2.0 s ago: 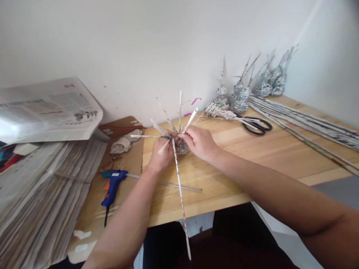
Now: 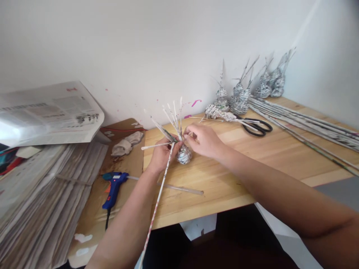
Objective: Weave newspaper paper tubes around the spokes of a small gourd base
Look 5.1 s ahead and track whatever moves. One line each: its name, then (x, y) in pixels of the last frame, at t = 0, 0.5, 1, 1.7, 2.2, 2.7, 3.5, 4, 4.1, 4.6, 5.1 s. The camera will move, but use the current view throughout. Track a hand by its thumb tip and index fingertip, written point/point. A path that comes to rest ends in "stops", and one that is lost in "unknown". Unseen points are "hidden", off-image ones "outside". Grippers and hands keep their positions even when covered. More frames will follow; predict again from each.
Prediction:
unfinished woven paper gourd with spokes and long weaving tubes: (183, 153) (181, 151) (179, 148) (166, 141) (175, 142) (177, 143) (176, 144) (176, 144) (176, 145) (179, 149) (177, 153)
slim finished woven paper gourd: (215, 113) (215, 113) (215, 113) (215, 113) (231, 116) (218, 115) (205, 107) stops
left hand: (185, 144)/(180, 144) (183, 144)/(179, 146) (177, 141)/(177, 142) (165, 137)/(168, 137) (173, 139)/(173, 139) (174, 139)/(175, 139) (172, 138)/(175, 138) (172, 138)/(174, 138) (172, 138)/(174, 139) (178, 141)/(177, 141) (178, 137)/(174, 139)
right hand: (184, 136)/(184, 138) (184, 140)/(183, 141) (181, 138)/(182, 141) (177, 145)/(166, 145) (208, 107)/(213, 109) (224, 103)/(225, 110) (208, 108)/(202, 107) (209, 111)/(202, 107) (206, 113)/(201, 107) (180, 140)/(177, 141) (181, 144)/(180, 146)

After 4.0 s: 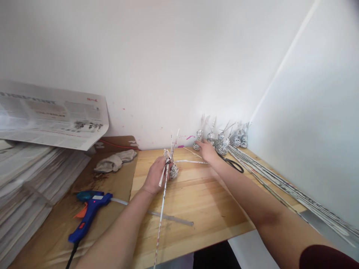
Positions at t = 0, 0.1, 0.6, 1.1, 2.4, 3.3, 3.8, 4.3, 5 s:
unfinished woven paper gourd with spokes and long weaving tubes: (173, 170) (173, 170) (175, 175) (172, 179) (176, 173) (177, 175) (177, 171) (177, 172) (178, 174)
left hand: (171, 163)/(172, 164) (171, 163)/(172, 164) (177, 167)/(174, 167) (178, 164)/(172, 164) (179, 170)/(179, 164) (180, 168)/(178, 167) (175, 162)/(171, 162) (177, 166)/(175, 165) (180, 169)/(175, 168)
right hand: (200, 147)/(195, 142) (198, 148)/(195, 142) (178, 166)/(173, 167) (176, 170)/(175, 172) (178, 165)/(180, 163) (178, 167)/(179, 167) (180, 164)/(181, 164) (180, 165)/(180, 165) (178, 166)/(179, 167)

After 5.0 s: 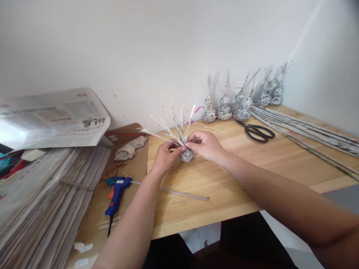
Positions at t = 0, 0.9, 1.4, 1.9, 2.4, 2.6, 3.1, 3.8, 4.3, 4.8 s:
right hand: (186, 145)/(187, 145) (187, 145)/(186, 144) (186, 148)/(185, 148) (186, 151)/(184, 153) (187, 147)/(180, 149) (189, 146)/(183, 148) (188, 145)/(186, 146) (187, 144)/(184, 148) (187, 142)/(188, 143) (189, 139)/(191, 142)

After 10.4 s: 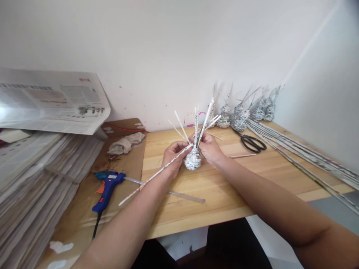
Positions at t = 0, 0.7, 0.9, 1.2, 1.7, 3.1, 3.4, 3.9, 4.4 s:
left hand: (195, 147)/(188, 147) (194, 146)/(188, 148) (196, 148)/(189, 144) (196, 148)/(192, 148) (198, 151)/(191, 155) (193, 150)/(188, 147) (193, 150)/(186, 148) (190, 147)/(183, 146) (192, 147)/(188, 146)
right hand: (189, 140)/(194, 139) (189, 142)/(194, 141) (189, 141)/(193, 140) (188, 142)/(192, 140) (186, 143)/(192, 142) (189, 146)/(190, 147) (188, 145)/(190, 145) (187, 147)/(189, 145) (191, 139)/(194, 138)

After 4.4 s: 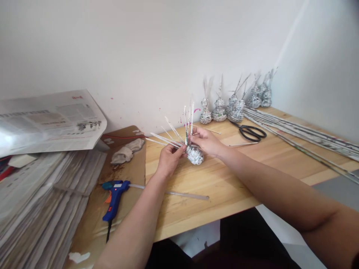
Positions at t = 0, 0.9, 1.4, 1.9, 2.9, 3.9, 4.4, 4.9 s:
unfinished woven paper gourd with spokes and long weaving tubes: (194, 154) (190, 156) (187, 156) (185, 155) (187, 151) stops
left hand: (189, 146)/(186, 146) (187, 146)/(183, 147) (183, 143)/(180, 143) (180, 143)/(177, 143) (179, 144)/(181, 144) (182, 147)/(186, 146) (179, 145)/(182, 145) (181, 143)/(179, 144)
right hand: (187, 139)/(190, 137) (184, 145)/(186, 144) (183, 143)/(188, 141) (183, 143)/(188, 142) (184, 144)/(186, 142) stops

